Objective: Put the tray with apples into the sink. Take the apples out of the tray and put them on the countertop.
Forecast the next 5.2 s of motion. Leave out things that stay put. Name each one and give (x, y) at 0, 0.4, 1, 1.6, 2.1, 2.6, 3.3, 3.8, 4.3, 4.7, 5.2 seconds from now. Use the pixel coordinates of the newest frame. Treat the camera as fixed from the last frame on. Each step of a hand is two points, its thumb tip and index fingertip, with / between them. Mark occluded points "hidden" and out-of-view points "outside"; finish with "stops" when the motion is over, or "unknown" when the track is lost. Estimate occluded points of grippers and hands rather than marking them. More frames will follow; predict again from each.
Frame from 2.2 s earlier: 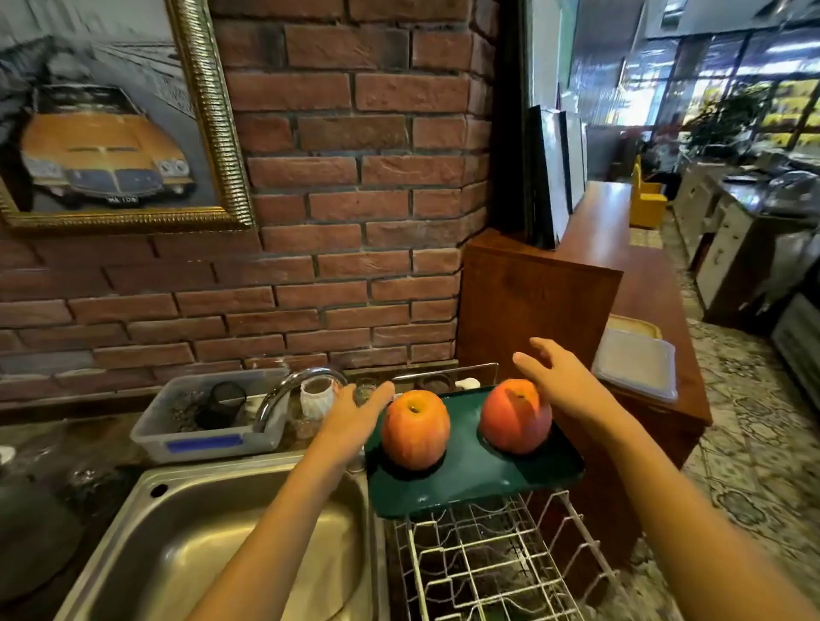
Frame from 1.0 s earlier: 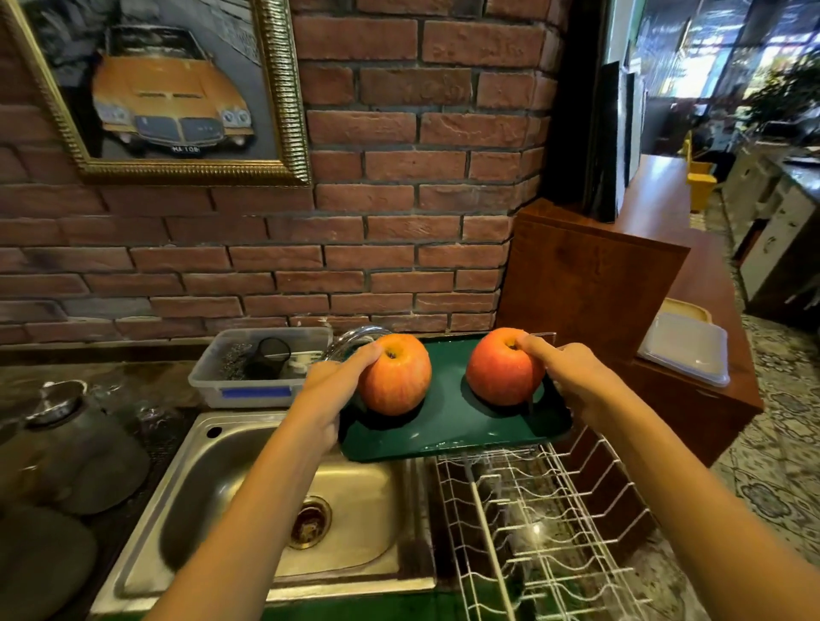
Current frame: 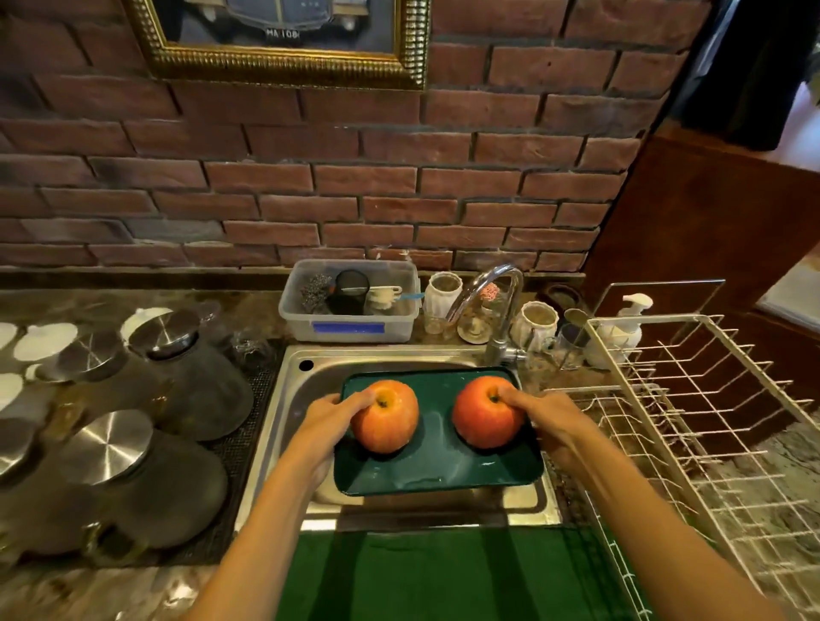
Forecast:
dark green tray: (437, 435) (419, 432) (402, 438) (405, 445) stops
yellow-orange apple: (384, 416) (378, 424) (370, 429) (374, 435) (375, 437) (373, 438) (376, 436) (364, 428) (259, 511) (250, 526) (246, 532)
red apple: (488, 412) (458, 419) (435, 429) (437, 439) stops
left hand: (376, 391)/(366, 394) (368, 409)/(363, 405) (362, 419)/(356, 412) (366, 428)/(361, 420) (367, 430)/(361, 424) (367, 434)/(344, 428) (397, 456)/(365, 419) (386, 440)/(349, 407) (291, 524)/(230, 494) (288, 535)/(219, 504) (402, 442)/(368, 402)
right hand: (493, 392)/(507, 408) (464, 406)/(484, 407) (442, 417)/(454, 422) (442, 424)/(458, 436) (443, 424)/(460, 436) (477, 439)/(483, 428) (495, 521)/(503, 498) (494, 508)/(501, 502) (490, 514)/(494, 486) (492, 508)/(497, 484) (492, 506)/(501, 500)

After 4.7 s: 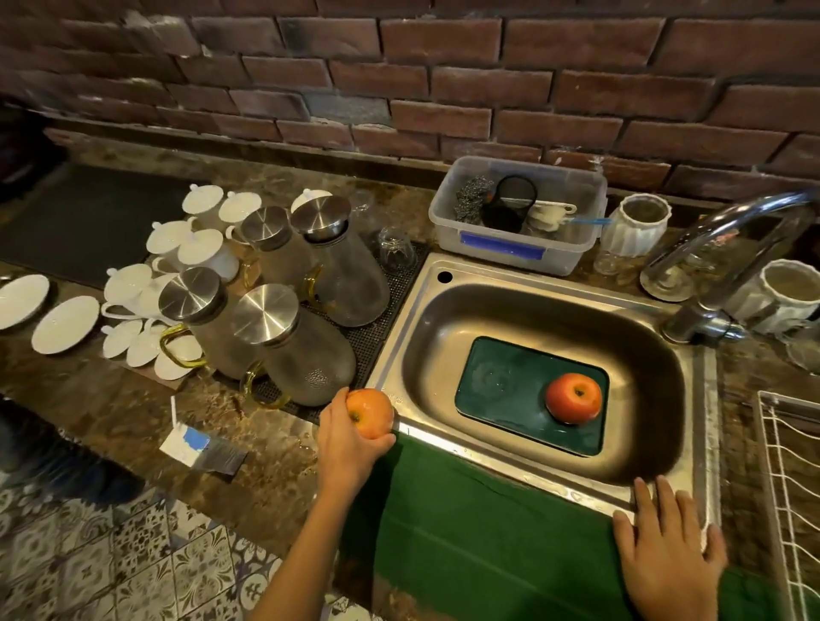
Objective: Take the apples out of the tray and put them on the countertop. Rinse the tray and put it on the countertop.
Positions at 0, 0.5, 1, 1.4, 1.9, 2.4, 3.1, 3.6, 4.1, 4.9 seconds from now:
red apple: (573, 398) (573, 398) (578, 397) (578, 392) (478, 398) (349, 474) (335, 482) (326, 489) stops
left hand: (398, 437)/(346, 387) (533, 391)/(503, 335) (595, 427)/(578, 364) (596, 422)/(580, 369) (502, 433)/(467, 366) (382, 500)/(331, 447) (367, 507)/(308, 452) (484, 431)/(463, 385) (505, 442)/(491, 412) (499, 443)/(490, 406)
right hand: (626, 503)/(640, 477) (627, 502)/(637, 495) (612, 526)/(636, 495) (610, 527)/(634, 494) (625, 515)/(644, 489) (621, 516)/(638, 493) (626, 510)/(639, 484) (625, 511)/(641, 490) (626, 510)/(641, 490) (781, 294)/(769, 307)

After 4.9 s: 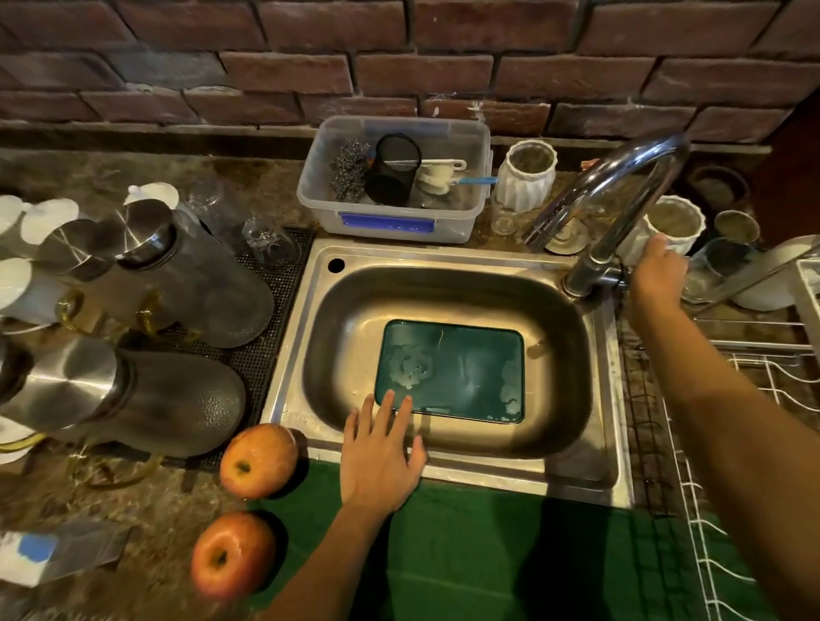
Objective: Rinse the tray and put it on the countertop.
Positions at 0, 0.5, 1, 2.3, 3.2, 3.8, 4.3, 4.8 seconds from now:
dark green tray: (451, 371) (451, 371) (451, 371) (451, 374) (438, 343) (419, 372) (449, 360) (456, 347)
left hand: (417, 443)/(405, 403) (416, 442)/(403, 403) (416, 442)/(403, 402) (393, 365)/(387, 366) (373, 341)/(365, 332) (352, 345)/(340, 346) (384, 371)/(384, 377) (389, 351)/(379, 343)
right hand: (661, 237)/(652, 248) (661, 240)/(661, 259) (671, 246)/(655, 262) (527, 355)/(504, 367) (535, 326)/(507, 330) (499, 354)/(476, 374) (524, 313)/(504, 326) (544, 319)/(520, 323)

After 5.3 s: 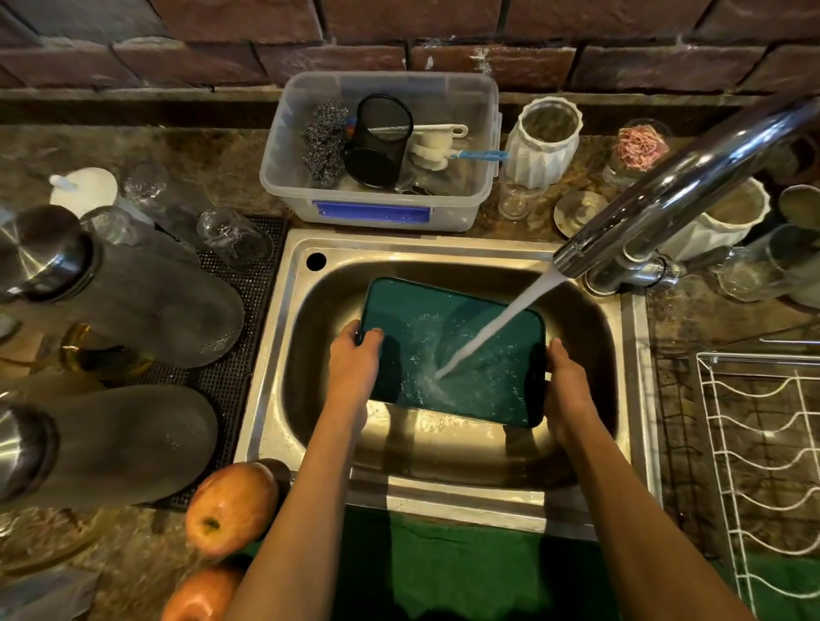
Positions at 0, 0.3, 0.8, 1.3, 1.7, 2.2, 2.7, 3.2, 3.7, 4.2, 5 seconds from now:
dark green tray: (451, 352) (459, 364) (454, 360) (447, 353) (455, 364) (452, 360) (449, 359) (448, 370) (447, 369) (448, 374) (444, 385)
left hand: (376, 330)/(380, 320) (379, 359)/(379, 359) (380, 376)/(376, 372) (373, 330)/(371, 321) (376, 355)/(370, 353) (380, 373)/(368, 363) (377, 339)/(363, 325) (385, 358)/(377, 354) (383, 358)/(378, 352) (381, 364)/(371, 358) (410, 500)/(393, 459)
right hand: (553, 342)/(526, 350) (550, 322)/(527, 332) (543, 322)/(522, 321) (544, 351)/(518, 353) (545, 341)/(522, 346) (545, 338)/(534, 323) (540, 358)/(516, 358) (528, 359)/(515, 358) (516, 364)/(508, 359) (520, 361)/(516, 359) (575, 366)/(566, 371)

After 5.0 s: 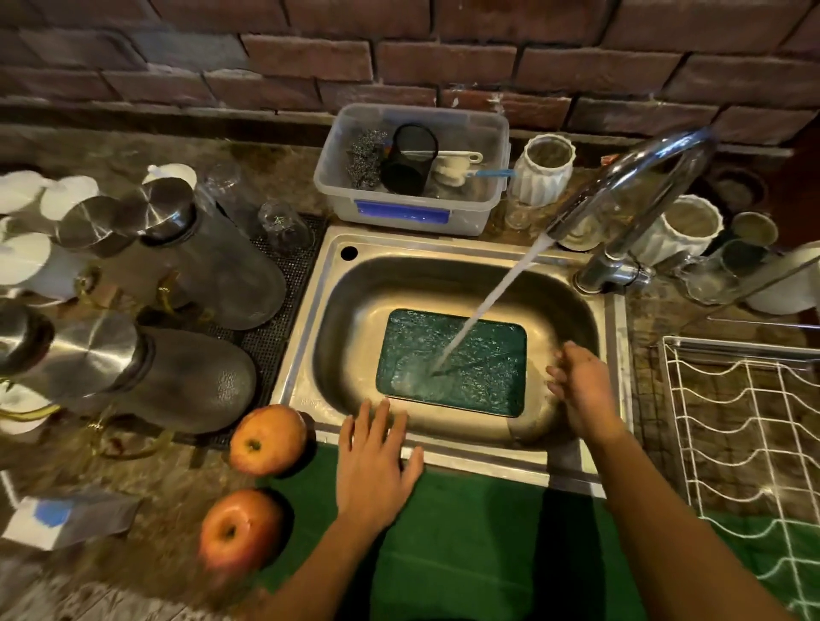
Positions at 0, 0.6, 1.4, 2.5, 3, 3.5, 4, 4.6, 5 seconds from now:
dark green tray: (451, 362) (451, 362) (451, 362) (455, 360) (455, 357) (452, 331) (452, 291) (456, 286) (461, 299)
left hand: (418, 452)/(405, 419) (417, 450)/(405, 415) (417, 447)/(408, 415) (378, 355)/(383, 358) (381, 359)/(388, 354) (372, 320)/(377, 315) (360, 286)/(367, 271) (347, 301)/(349, 285) (343, 316)/(346, 297)
right hand: (565, 348)/(557, 351) (672, 258)/(639, 267) (666, 246)/(651, 253) (532, 359)/(531, 354) (529, 359)/(526, 351) (529, 328)/(521, 320) (538, 308)/(529, 295) (552, 297)/(549, 280) (567, 312)/(564, 285)

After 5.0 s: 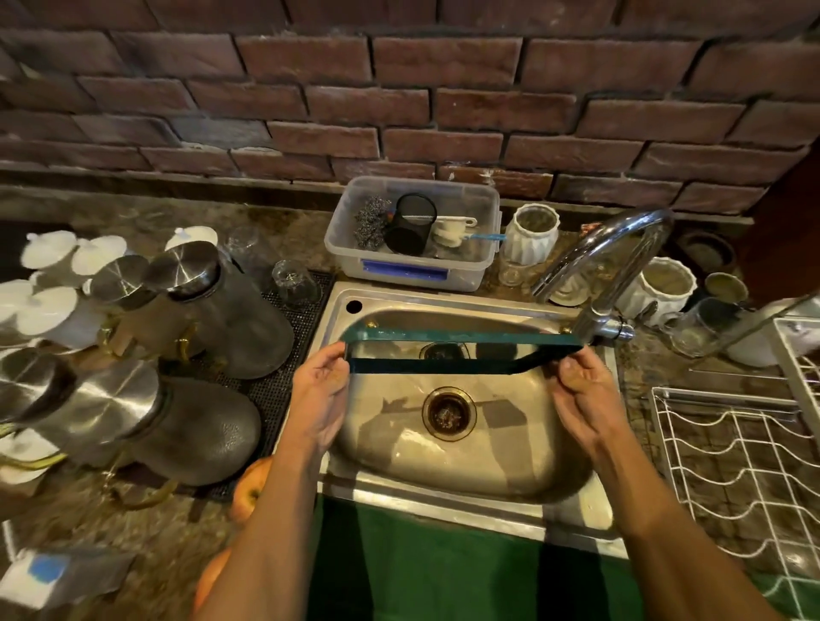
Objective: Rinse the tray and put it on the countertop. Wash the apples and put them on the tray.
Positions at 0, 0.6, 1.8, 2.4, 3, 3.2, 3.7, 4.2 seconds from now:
dark green tray: (459, 351) (461, 451) (441, 555) stops
red apple: (211, 580) (211, 580) (211, 580) (211, 580) (239, 583) (244, 573) (244, 568) (284, 462)
left hand: (348, 367)/(351, 348) (345, 479)/(354, 472) (303, 587)/(319, 612) (299, 590)/(313, 595) (262, 618)/(239, 590) (281, 600)/(191, 568) (284, 596)/(199, 565) (334, 492)/(238, 446)
right hand: (558, 364)/(554, 339) (572, 459)/(561, 447) (542, 588)/(525, 600) (540, 586)/(526, 599) (585, 563)/(580, 547) (564, 563)/(586, 526) (558, 561)/(583, 516) (561, 564)/(582, 511)

